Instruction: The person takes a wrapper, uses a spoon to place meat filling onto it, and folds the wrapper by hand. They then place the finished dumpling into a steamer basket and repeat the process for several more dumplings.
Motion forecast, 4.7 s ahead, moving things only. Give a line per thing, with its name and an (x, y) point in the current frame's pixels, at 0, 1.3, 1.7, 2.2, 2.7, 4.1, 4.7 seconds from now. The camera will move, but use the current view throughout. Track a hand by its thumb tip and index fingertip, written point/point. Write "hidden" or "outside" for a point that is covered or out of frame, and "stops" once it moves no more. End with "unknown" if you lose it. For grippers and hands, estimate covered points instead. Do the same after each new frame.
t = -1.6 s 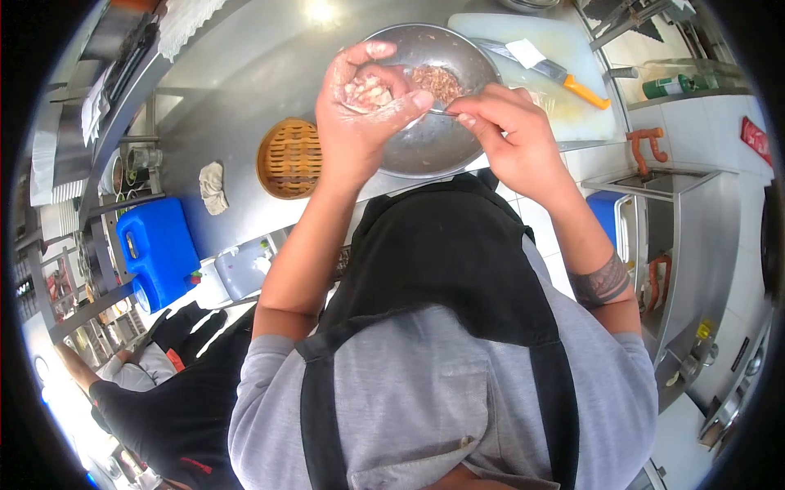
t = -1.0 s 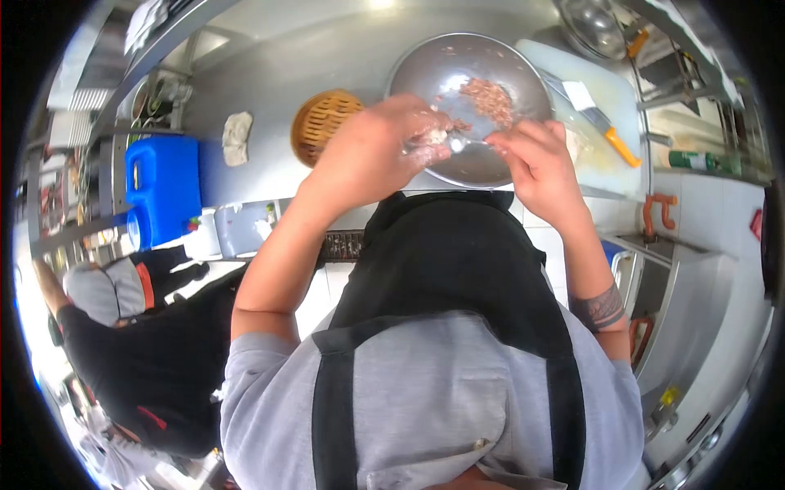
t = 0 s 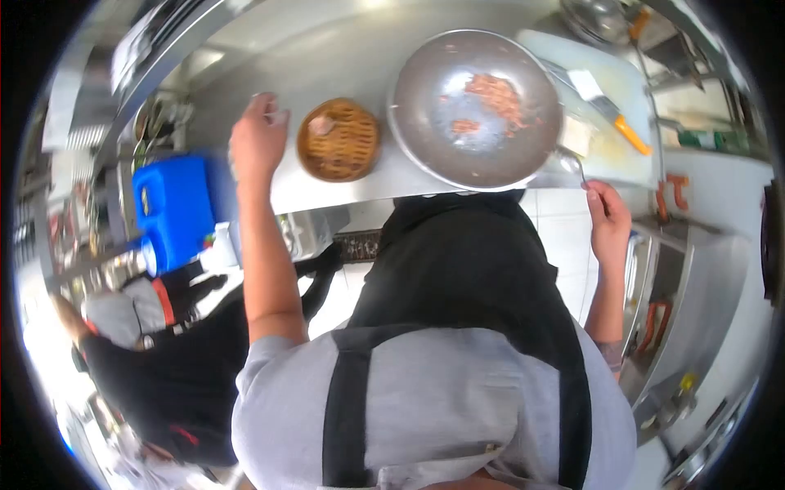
metal spoon: (577, 169) (676, 204) (673, 206) (664, 187) (616, 96) (540, 97) (523, 122)
dumpling wrapper: hidden (592, 140) (594, 140) (617, 148) (562, 126) (435, 115) (419, 118)
left hand: (287, 112)/(273, 97) (582, 150)/(581, 149) (580, 148)/(577, 148) (614, 138)/(612, 135) (531, 130)/(528, 122) (441, 122)/(445, 104) (423, 122)/(424, 106)
right hand: (592, 189)/(586, 184) (674, 223)/(668, 221) (671, 226)/(664, 224) (658, 205)/(651, 199) (579, 138)/(578, 136) (569, 124)/(556, 105) (541, 137)/(540, 136)

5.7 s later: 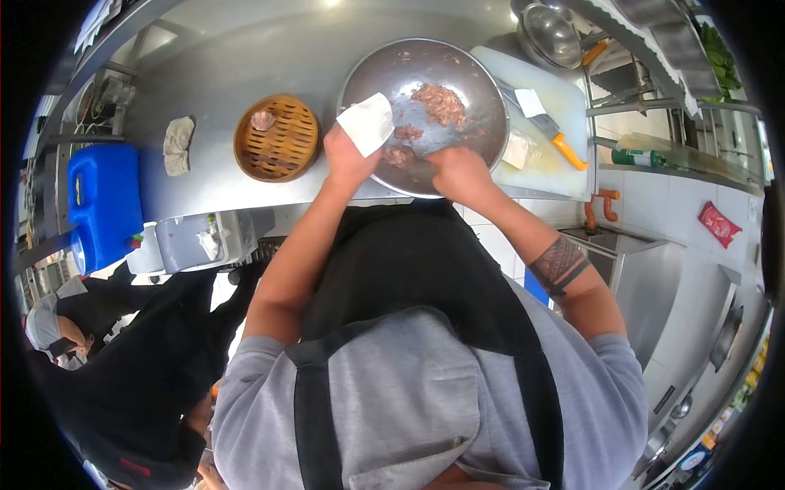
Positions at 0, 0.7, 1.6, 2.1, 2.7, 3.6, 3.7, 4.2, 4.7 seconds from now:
metal spoon: (415, 157) (442, 124) (469, 135) (470, 147) (475, 167) (502, 162) (501, 175) (503, 177) (513, 174)
dumpling wrapper: (367, 124) (396, 123) (417, 139) (420, 153) (427, 165) (441, 175) (446, 176) (446, 180) (454, 178)
left hand: (375, 128)/(378, 111) (409, 131)/(418, 115) (431, 167)/(439, 143) (443, 177)/(449, 146) (443, 191)/(445, 156) (470, 206)/(461, 175) (477, 207)/(470, 184) (477, 200)/(472, 162) (481, 196)/(486, 141)
right hand: (441, 170)/(430, 164) (480, 139)/(462, 128) (513, 166)/(501, 149) (514, 182)/(504, 165) (532, 202)/(519, 183) (550, 205)/(543, 183) (553, 213)/(547, 192) (559, 221)/(545, 196) (573, 225)/(558, 196)

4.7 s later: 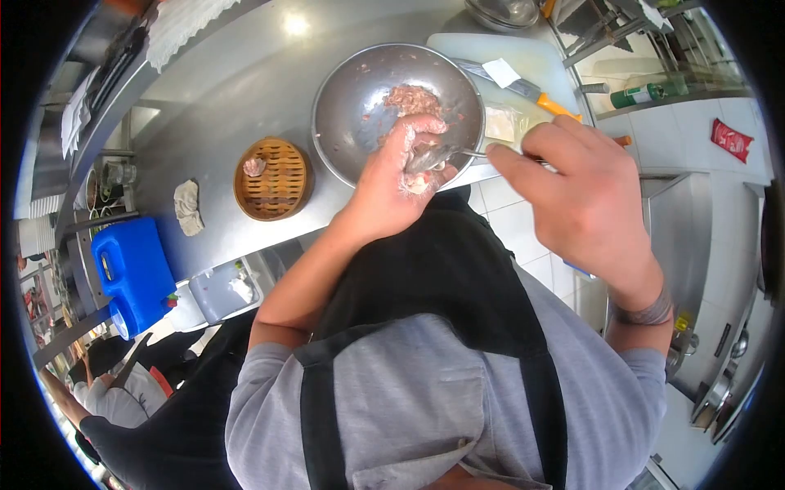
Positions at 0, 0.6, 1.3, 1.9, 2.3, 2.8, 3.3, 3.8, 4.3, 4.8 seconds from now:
metal spoon: (456, 151) (452, 161) (476, 173) (445, 157) (459, 157) (458, 150) (460, 150) (463, 154) (458, 146) (437, 127)
dumpling wrapper: (420, 171) (412, 166) (421, 172) (405, 134) (412, 149) (424, 148) (419, 151) (401, 152) (394, 139) (393, 131)
left hand: (453, 181)/(438, 126) (448, 183)/(433, 129) (456, 187)/(437, 132) (424, 111)/(413, 97) (458, 183)/(452, 88) (466, 198)/(457, 131) (474, 178)/(462, 132) (452, 181)/(441, 156) (454, 147)/(435, 128) (436, 138)/(413, 115)
right hand: (542, 183)/(510, 158) (538, 182)/(502, 165) (558, 200)/(529, 181) (493, 176)/(483, 166) (494, 162)/(491, 158) (494, 159)/(493, 157) (492, 157)/(492, 155) (481, 155)/(480, 156) (473, 153)/(473, 151) (496, 146)/(475, 129)

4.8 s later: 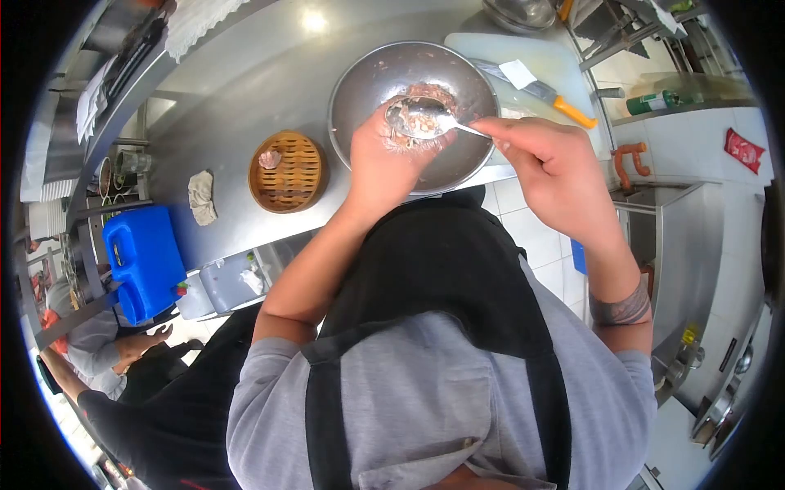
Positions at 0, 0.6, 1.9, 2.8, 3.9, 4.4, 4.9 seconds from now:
metal spoon: (451, 122) (441, 106) (429, 162) (461, 139) (460, 132) (450, 140) (441, 141)
dumpling wrapper: (408, 126) (391, 130) (400, 141) (400, 146) (404, 149) (392, 119) (395, 136)
left hand: (450, 134)/(429, 111) (437, 136)/(416, 117) (425, 132)/(414, 124) (441, 151)/(423, 129) (449, 158)/(430, 142) (428, 117)/(420, 115) (415, 169)/(394, 119)
right hand: (510, 143)/(489, 125) (504, 132)/(477, 116) (494, 171)/(466, 158) (519, 163)/(490, 147) (518, 143)/(494, 131) (494, 162)/(480, 146) (479, 154)/(466, 143)

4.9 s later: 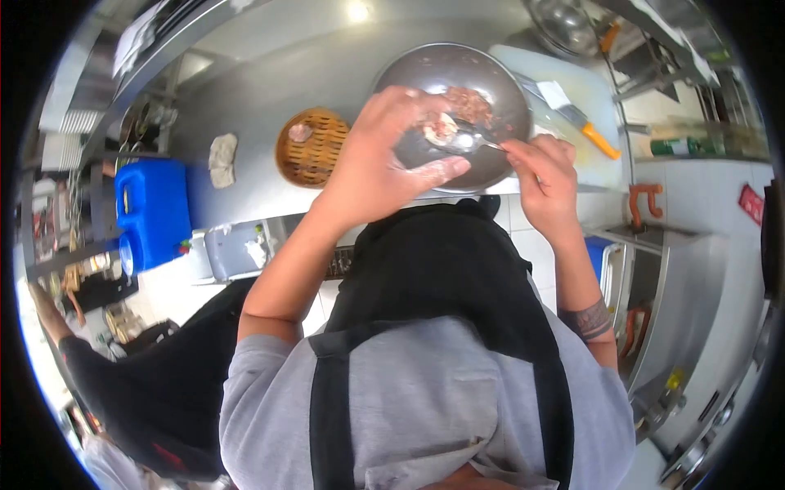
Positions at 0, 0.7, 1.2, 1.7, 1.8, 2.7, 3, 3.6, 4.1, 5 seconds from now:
metal spoon: (481, 141) (453, 148) (465, 151) (593, 140) (624, 151) (646, 217) (639, 204) (578, 94) (496, 98) (413, 152)
dumpling wrapper: (438, 127) (295, 149) (302, 142) (292, 153) stops
dumpling wrapper: hidden hidden hidden (551, 140) (551, 140) (560, 151) (564, 152) (540, 117) (383, 131) (373, 135)
left hand: (457, 160)/(447, 108) (291, 153)/(283, 131) (305, 137)/(289, 118) (370, 112)/(360, 90) (475, 133)/(481, 115) (548, 149)/(548, 148) (556, 144)/(556, 142) (492, 110)/(491, 108) (407, 124)/(407, 121) (388, 127)/(390, 113)
right hand: (514, 159)/(504, 147) (483, 161)/(475, 151) (496, 166)/(488, 157) (593, 163)/(587, 156) (618, 171)/(612, 163) (636, 235)/(631, 226) (629, 226)/(624, 218) (544, 121)/(542, 118) (520, 121)/(510, 105) (429, 162)/(425, 168)

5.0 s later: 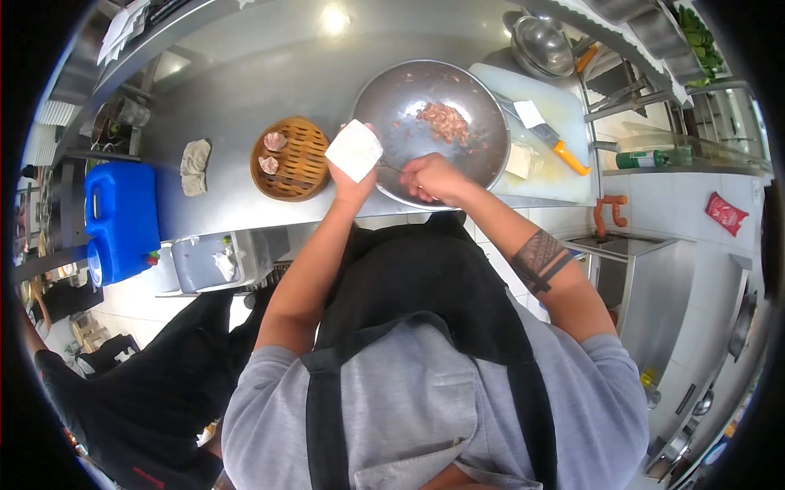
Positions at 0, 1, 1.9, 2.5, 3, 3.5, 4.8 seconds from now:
metal spoon: (392, 168) (453, 120) (471, 135) (474, 131) (456, 176) (470, 136) (494, 148)
dumpling wrapper: (355, 149) (410, 128) (385, 145) (383, 148) (382, 148) (396, 142) (423, 163)
left hand: (370, 142)/(374, 128) (420, 138)/(422, 125) (397, 151)/(400, 135) (405, 147)/(398, 130) (396, 150)/(391, 130) (408, 147)/(406, 129) (444, 173)/(450, 160)
right hand: (408, 178)/(403, 184) (492, 161)/(474, 136) (478, 151)/(478, 148) (484, 146)/(485, 147) (482, 173)/(477, 171) (503, 154)/(483, 145) (555, 164)/(528, 144)

